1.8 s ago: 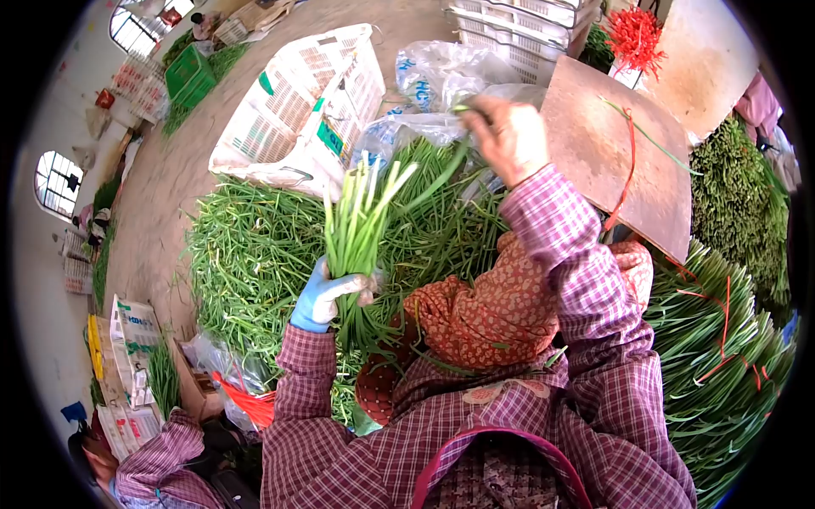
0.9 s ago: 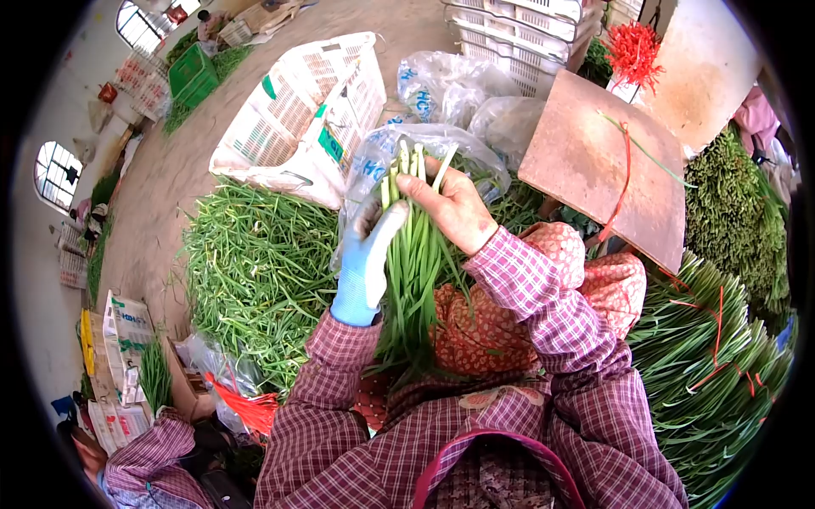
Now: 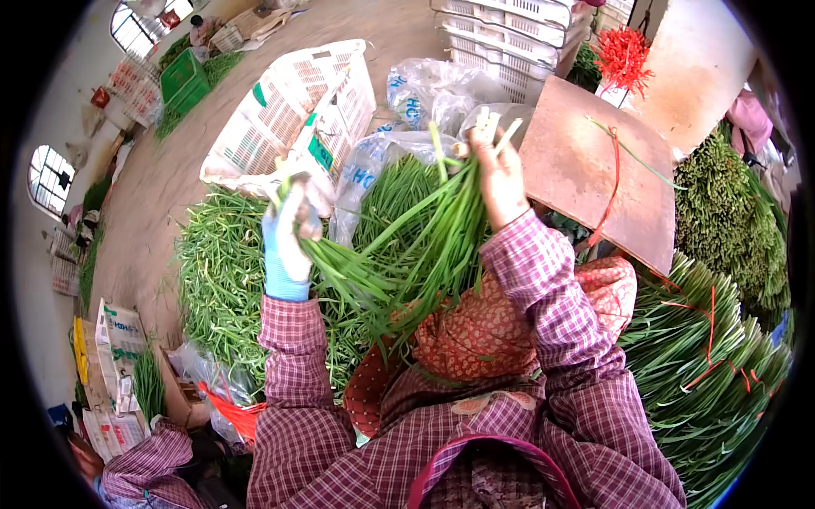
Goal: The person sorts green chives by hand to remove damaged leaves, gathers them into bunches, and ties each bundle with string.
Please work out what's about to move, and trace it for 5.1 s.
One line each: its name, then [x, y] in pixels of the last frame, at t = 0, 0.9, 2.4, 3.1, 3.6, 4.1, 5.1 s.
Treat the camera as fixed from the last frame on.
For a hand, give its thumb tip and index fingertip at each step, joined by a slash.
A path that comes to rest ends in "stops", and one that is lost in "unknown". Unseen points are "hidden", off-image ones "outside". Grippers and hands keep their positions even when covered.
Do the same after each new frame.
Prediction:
small bunch of green chives: [439, 235] [398, 221] [463, 222] [424, 228] [419, 230] [416, 235] [506, 211]
left hand: [296, 184]/[308, 180] [372, 178]/[369, 171] [350, 185]/[358, 179] [368, 184]/[383, 176] [379, 190]/[382, 184] [318, 167]/[315, 147] [342, 174]/[345, 165]
right hand: [477, 128]/[467, 134] [374, 168]/[377, 147] [410, 170]/[430, 162] [401, 154]/[409, 168] [382, 178]/[401, 173] [380, 187]/[393, 195] [424, 164]/[429, 151]

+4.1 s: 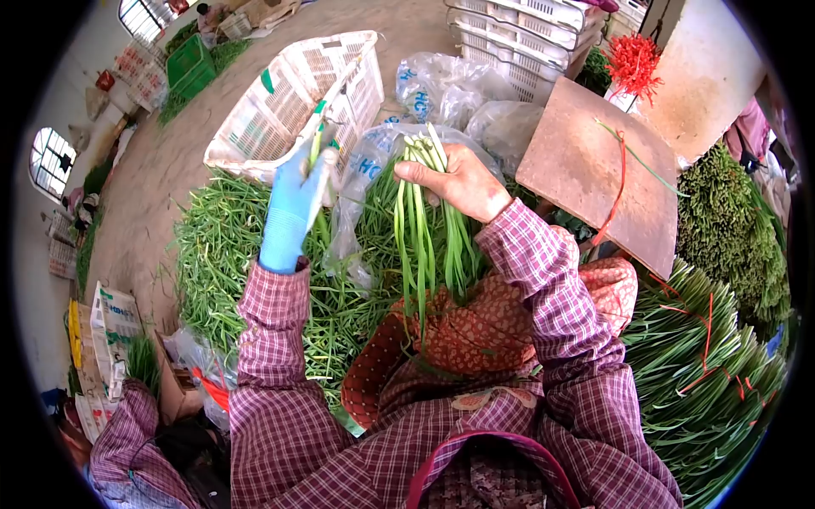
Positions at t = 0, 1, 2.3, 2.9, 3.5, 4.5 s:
small bunch of green chives: [428, 223] [487, 201] [451, 230] [427, 110] [415, 71] [585, 29]
left hand: [333, 149]/[329, 130] [356, 157]/[359, 149] [446, 170]/[458, 146] outside outside outside
right hand: [395, 172]/[407, 181] [440, 152]/[445, 140] [480, 145]/[482, 113] [466, 206]/[481, 154] [470, 133]/[560, 28] [669, 100]/[686, 51]

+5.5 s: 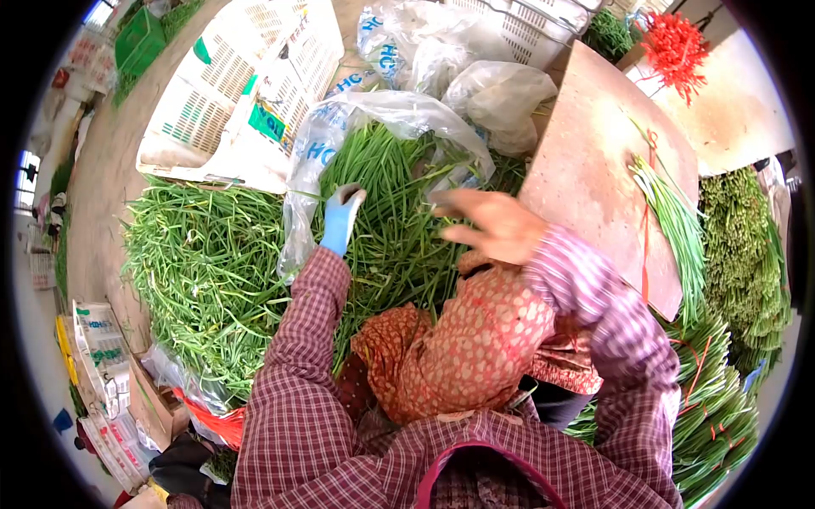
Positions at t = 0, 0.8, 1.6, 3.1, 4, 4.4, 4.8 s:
large bunch of green chives: hidden [385, 159] [386, 145] [357, 140] [392, 155] [393, 160] [433, 71]
clear plastic bag with blue lettering: [372, 127] [372, 94] [387, 75] [455, 228] stops
left hand: [363, 192]/[358, 185] [401, 141]/[367, 135] [394, 134]/[380, 126] [365, 145]/[356, 137] [388, 130]/[394, 129] [396, 139]/[403, 142] [389, 153]/[391, 151]
right hand: [445, 235]/[438, 195] [411, 45]/[431, 48] [412, 35]/[414, 39] [333, 142]/[369, 98] [381, 138]/[400, 116] [393, 138]/[401, 126] [427, 63]/[452, 36]

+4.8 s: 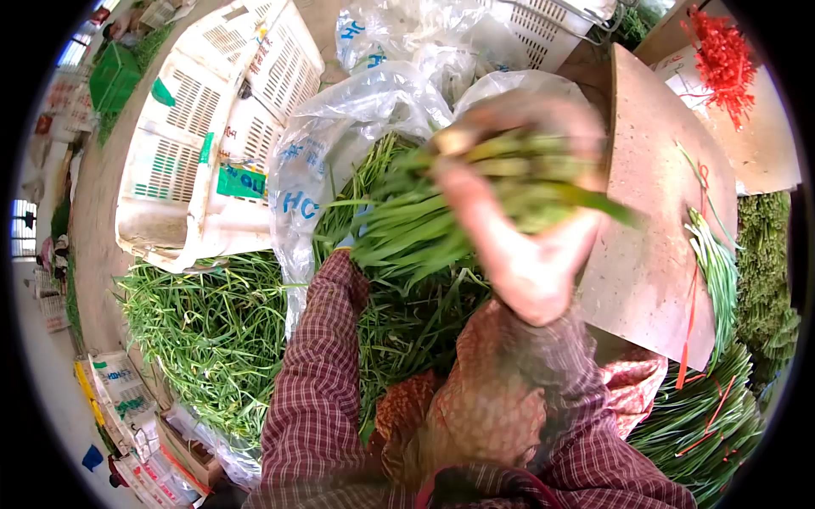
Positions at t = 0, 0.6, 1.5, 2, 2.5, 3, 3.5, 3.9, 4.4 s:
large bunch of green chives: [458, 204] outside [390, 502] outside [341, 492] [318, 464] [279, 439] [309, 431] [301, 441]
left hand: [392, 200]/[395, 193] [118, 410]/[113, 286] [392, 505]/[396, 455] outside/[418, 488] outside/[369, 500] [349, 507]/[336, 478] [323, 472]/[293, 453] [324, 468]/[272, 447] [297, 474]/[245, 464]

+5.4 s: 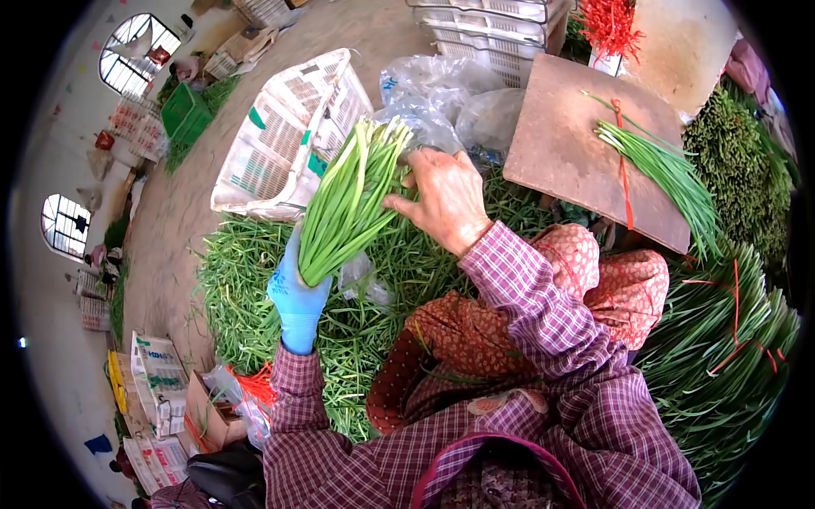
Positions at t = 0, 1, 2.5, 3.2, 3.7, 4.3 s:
large bunch of green chives: [344, 216] [290, 233] [315, 222] [323, 222] stops
left hand: [329, 264]/[298, 224] [276, 277]/[253, 242] [306, 267]/[275, 231] [311, 267]/[282, 230] stops
right hand: [391, 201]/[410, 177] [521, 140]/[532, 145] [386, 198]/[388, 192] [374, 195]/[384, 181] [427, 172]/[437, 175] [386, 178]/[393, 161]

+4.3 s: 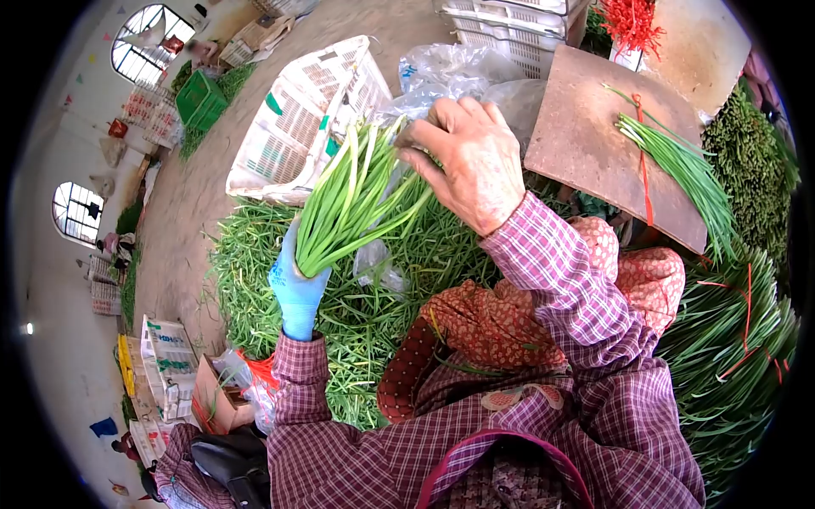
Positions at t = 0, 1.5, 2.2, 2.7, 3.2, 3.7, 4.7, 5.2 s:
large bunch of green chives: [341, 210] [351, 257] [355, 265] [352, 263] [303, 245] [322, 240] [344, 258] [358, 227]
left hand: [327, 255]/[297, 219] [292, 275]/[300, 241] [300, 284]/[300, 252] [301, 281]/[289, 252] [316, 287]/[296, 262] [339, 290]/[329, 270] [350, 308]/[366, 293] [391, 259]/[378, 238]
right hand: [409, 160]/[418, 143] [505, 160]/[500, 156] [504, 137]/[507, 137] [430, 220]/[432, 209] [495, 187]/[511, 177] [387, 190]/[389, 168] [391, 178]/[401, 145] [353, 254]/[392, 178]

